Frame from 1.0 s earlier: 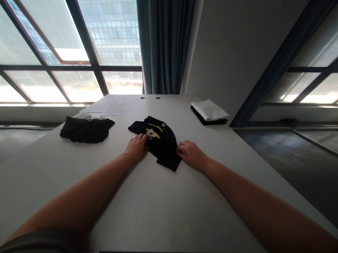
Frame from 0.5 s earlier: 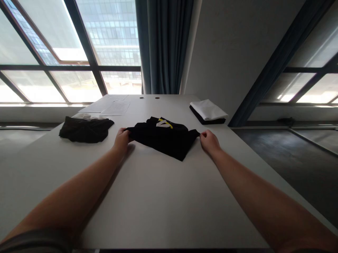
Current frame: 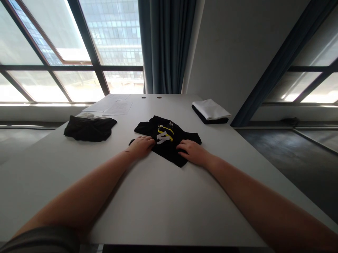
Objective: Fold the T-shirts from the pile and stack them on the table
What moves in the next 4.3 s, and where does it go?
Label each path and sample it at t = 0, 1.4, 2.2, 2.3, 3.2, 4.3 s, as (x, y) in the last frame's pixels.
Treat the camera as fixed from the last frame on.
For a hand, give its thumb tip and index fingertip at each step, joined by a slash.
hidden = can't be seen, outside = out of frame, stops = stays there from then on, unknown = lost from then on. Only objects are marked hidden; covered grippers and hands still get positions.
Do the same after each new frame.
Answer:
black T-shirt with white and yellow print: (167, 139) (160, 167) (160, 177) (159, 181) (162, 178) (163, 172)
left hand: (154, 146)/(155, 146) (130, 144)/(128, 144) (137, 137)/(127, 140) (139, 140)/(128, 139) (121, 135)/(112, 128) (148, 130)/(144, 126)
right hand: (179, 153)/(176, 150) (181, 154)/(179, 150) (189, 167)/(185, 171) (183, 159)/(178, 158) (205, 137)/(203, 131) unknown

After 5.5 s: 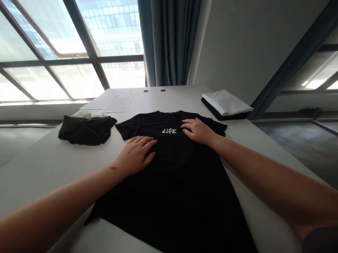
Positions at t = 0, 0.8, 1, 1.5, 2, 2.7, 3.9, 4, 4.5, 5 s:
black T-shirt with white and yellow print: (172, 172) (176, 191) (177, 192) (176, 195) (177, 210) (175, 190) (179, 182) stops
left hand: (156, 152)/(158, 142) (136, 243)/(149, 217) outside/(139, 229) outside/(111, 242) outside (158, 149)/(152, 142) (157, 127)/(152, 122) stops
right hand: (184, 133)/(181, 130) (229, 246)/(205, 208) (236, 251)/(211, 207) outside outside (199, 144)/(200, 139) (225, 126)/(224, 120) (222, 127)/(219, 122) (192, 137)/(187, 125) (183, 144)/(179, 133)

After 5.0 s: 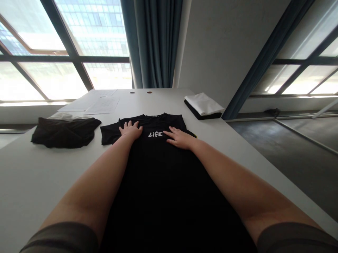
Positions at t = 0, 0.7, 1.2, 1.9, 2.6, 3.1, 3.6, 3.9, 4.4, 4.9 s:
black T-shirt with white and yellow print: (163, 176) (163, 176) (163, 176) (157, 178) (157, 179) (158, 178) (158, 179) (159, 180) (153, 189) (145, 190)
left hand: (143, 126)/(138, 122) (143, 126)/(138, 122) (143, 126)/(138, 122) (109, 133)/(101, 130) (114, 126)/(116, 122) (140, 137)/(136, 129) (140, 134)/(136, 126) (129, 151)/(127, 140) (88, 221)/(94, 195) (79, 252)/(90, 219)
right hand: (166, 141)/(163, 131) (189, 134)/(190, 135) (176, 132)/(177, 123) (173, 134)/(174, 126) unknown

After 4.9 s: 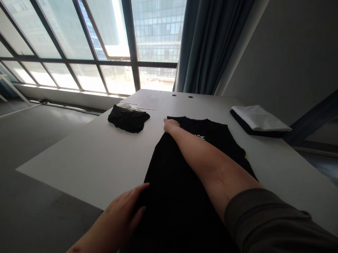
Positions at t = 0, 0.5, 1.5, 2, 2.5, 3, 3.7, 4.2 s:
black T-shirt with white and yellow print: (185, 184) (209, 191) (215, 187) (204, 180) (233, 190) (215, 175) (203, 182) (205, 185)
left hand: (140, 206)/(149, 186) (181, 236)/(196, 229) (192, 199)/(196, 177) (179, 210)/(193, 191) (242, 250)/(235, 237) outside outside (184, 251)/outside
right hand: (166, 127)/(165, 122) (194, 118)/(191, 119) (194, 127)/(192, 122) (183, 122)/(183, 116) unknown

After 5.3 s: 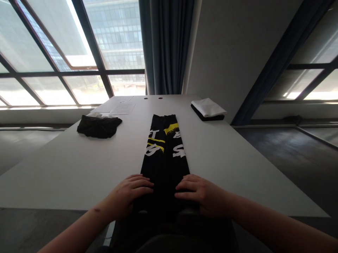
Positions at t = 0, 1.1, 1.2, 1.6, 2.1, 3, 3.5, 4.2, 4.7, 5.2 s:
black T-shirt with white and yellow print: (165, 162) (169, 157) (168, 159) (169, 162) (169, 159) (169, 162) (169, 163) (168, 156) stops
left hand: (140, 201)/(154, 195) (154, 144)/(156, 137) (155, 136)/(156, 131) (158, 124)/(154, 119) (157, 119)/(156, 117) (163, 139)/(165, 133) (157, 138)/(159, 131) (159, 167)/(161, 154) (155, 178)/(168, 173) (154, 167)/(161, 167)
right hand: (187, 209)/(175, 199) (181, 144)/(180, 139) (180, 137)/(177, 133) (173, 123)/(177, 120) (175, 117)/(177, 113) (181, 131)/(176, 130) (182, 135)/(175, 130) (180, 192)/(164, 170) (192, 167)/(177, 164) (194, 164)/(181, 167)

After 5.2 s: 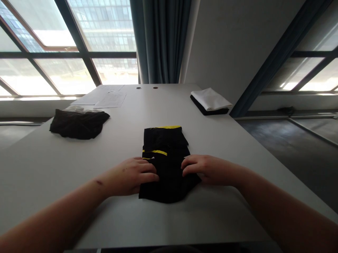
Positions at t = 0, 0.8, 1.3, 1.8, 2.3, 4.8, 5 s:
black T-shirt with white and yellow print: (168, 164) (170, 173) (172, 176) (171, 176) (168, 190) (212, 99) (213, 99)
left hand: (148, 181)/(157, 181) (146, 154)/(147, 156) (154, 164)/(158, 158) (160, 172)/(158, 153) (160, 163)/(160, 156) (147, 157)/(149, 156) (147, 157)/(149, 156)
right hand: (199, 173)/(183, 178) (188, 151)/(189, 156) (182, 156)/(176, 149) (180, 156)/(178, 148) (177, 159)/(180, 155) (214, 105)/(224, 98) (215, 103)/(225, 98)

